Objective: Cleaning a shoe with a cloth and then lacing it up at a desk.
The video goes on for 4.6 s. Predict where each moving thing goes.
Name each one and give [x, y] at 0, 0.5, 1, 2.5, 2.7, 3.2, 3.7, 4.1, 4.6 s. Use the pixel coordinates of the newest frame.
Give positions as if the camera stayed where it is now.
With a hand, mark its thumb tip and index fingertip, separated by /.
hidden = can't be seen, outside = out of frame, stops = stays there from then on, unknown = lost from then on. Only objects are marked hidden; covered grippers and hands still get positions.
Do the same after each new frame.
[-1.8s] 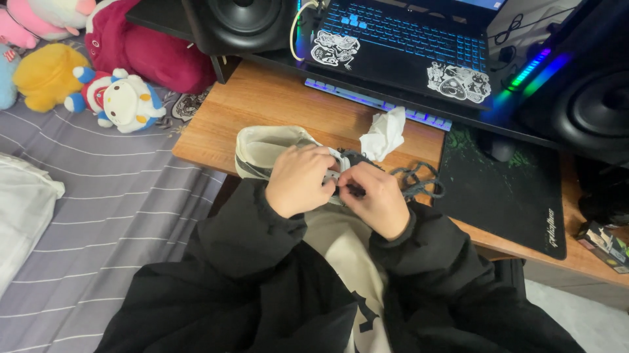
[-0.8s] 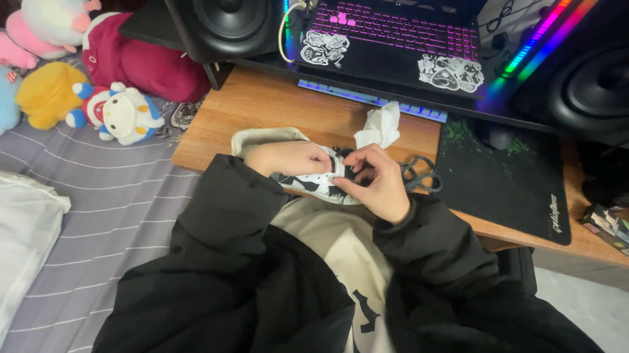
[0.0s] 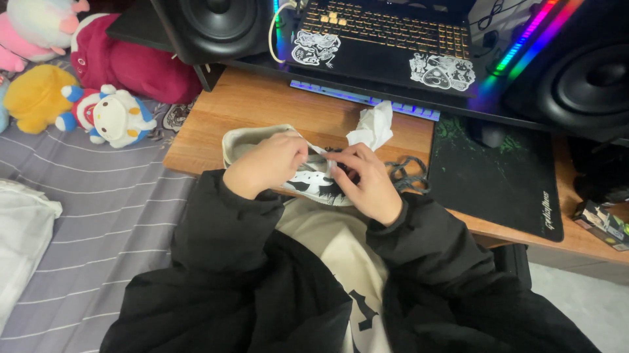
dark grey shoelace: [406, 176] [405, 175] [404, 172] [403, 172] [402, 172] [403, 173] [404, 171] [339, 184] [400, 170]
left hand: [301, 155]/[292, 165] [310, 163]/[310, 168] [317, 171]/[313, 168] [317, 166]/[314, 166] [316, 162]/[313, 163] [313, 155]/[308, 160] [276, 132]/[272, 143] [277, 122]/[271, 137] [269, 130]/[269, 140]
right hand: [332, 170]/[326, 160] [325, 170]/[321, 164] [328, 166]/[325, 160] [327, 166]/[326, 159] [315, 178]/[322, 142] [315, 196]/[325, 152] [313, 196]/[326, 155] [349, 210]/[349, 149] [460, 165]/[449, 151]

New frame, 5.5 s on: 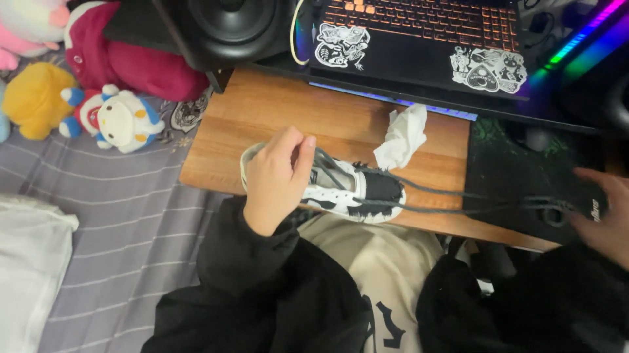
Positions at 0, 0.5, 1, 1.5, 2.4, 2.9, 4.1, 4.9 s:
black and white sneaker: [324, 185] [320, 178] [318, 174] [318, 176] [319, 180] [314, 178] stops
dark grey shoelace: [452, 201] [461, 179] [457, 177] [457, 184] [458, 198] [456, 200] [457, 199] [442, 196]
left hand: [307, 140]/[298, 156] [322, 146]/[310, 160] [339, 153]/[322, 147] [342, 146]/[335, 150] [312, 138]/[325, 146] [300, 132]/[316, 133] [273, 121]/[288, 130] [240, 142]/[262, 145]
right hand: [566, 206]/[575, 168] [322, 176]/[321, 158] [334, 163]/[331, 167] [338, 154]/[335, 158] [323, 207]/[340, 162] [317, 207]/[334, 160] [319, 198]/[332, 162] [302, 194]/[303, 163]

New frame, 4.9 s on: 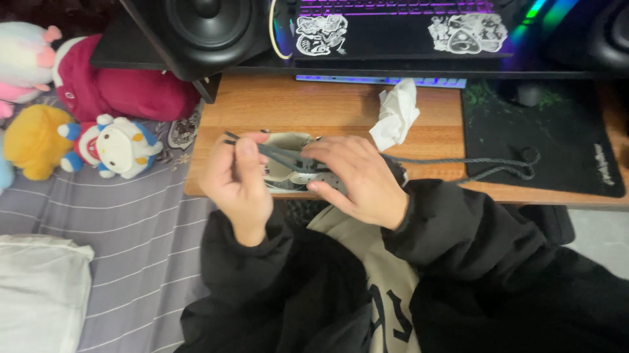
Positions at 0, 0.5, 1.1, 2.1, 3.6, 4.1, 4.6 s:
dark grey shoelace: [452, 164] [456, 166] [452, 164] [303, 152] [323, 158] stops
left hand: [241, 140]/[263, 142] [251, 140]/[273, 136] [232, 139]/[255, 135] [179, 111]/[198, 120] [314, 159]/[298, 147] [309, 151]/[286, 159] [302, 143]/[277, 165]
right hand: [310, 185]/[306, 154] [315, 185]/[308, 181] [311, 183]/[312, 144] [327, 203]/[334, 149] [328, 202]/[332, 149] [328, 202]/[332, 150] [332, 206]/[345, 144]

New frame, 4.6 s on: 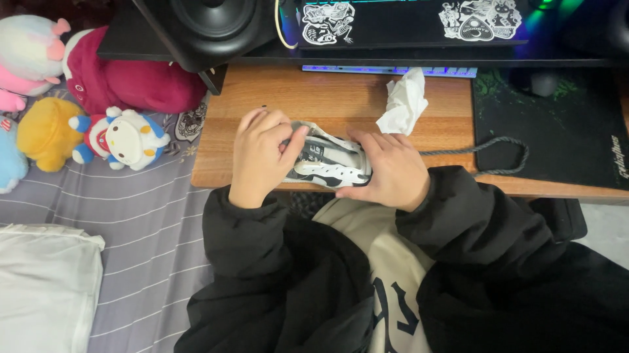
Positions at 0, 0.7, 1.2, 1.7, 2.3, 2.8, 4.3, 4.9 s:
dark grey shoelace: [324, 147] [288, 143] [279, 139] [305, 148] [323, 151] [319, 150] [275, 136] [321, 153]
left hand: [308, 130]/[282, 152] [221, 110]/[222, 139] [212, 103]/[217, 133] [285, 128]/[283, 127] [321, 147]/[317, 147] [322, 137]/[299, 147] [219, 105]/[225, 123] [323, 133]/[308, 143]
right hand: [337, 195]/[351, 132] [348, 196]/[359, 141] [348, 197]/[356, 142] [348, 196]/[353, 141] [348, 196]/[352, 142] [348, 196]/[353, 142] [348, 199]/[355, 143] [354, 202]/[359, 141]

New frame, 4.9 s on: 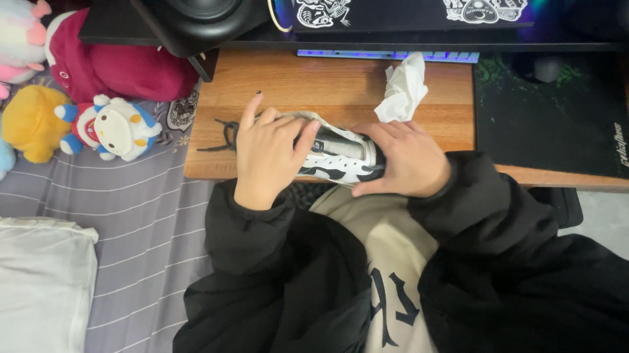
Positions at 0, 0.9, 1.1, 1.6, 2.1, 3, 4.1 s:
dark grey shoelace: [319, 143] [369, 136] [369, 136] [362, 144] [328, 148] [284, 134] [279, 123]
left hand: [322, 123]/[307, 133] [314, 122]/[291, 150] [311, 121]/[290, 149] [310, 114]/[288, 144] [311, 114]/[288, 142] [259, 102]/[242, 139] [245, 90]/[231, 121]
right hand: [354, 194]/[359, 131] [411, 106]/[401, 121] [428, 103]/[409, 95] [396, 180]/[400, 120] [420, 148]/[418, 125] [354, 196]/[357, 135] [395, 166]/[375, 143]

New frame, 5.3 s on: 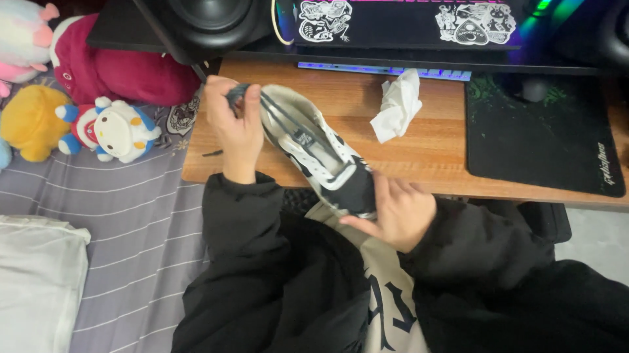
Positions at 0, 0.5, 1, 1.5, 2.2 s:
dark grey shoelace: [270, 110] [312, 155] [333, 133] [336, 163] [409, 168]
left hand: [255, 85]/[244, 93] [319, 152]/[309, 142] [302, 134]/[296, 124] [133, 159]/[136, 168] [416, 337]/[403, 309]
right hand: [341, 220]/[377, 174] [310, 173]/[302, 144] [430, 98]/[406, 116] [581, 66]/[567, 70] [318, 221]/[303, 215]

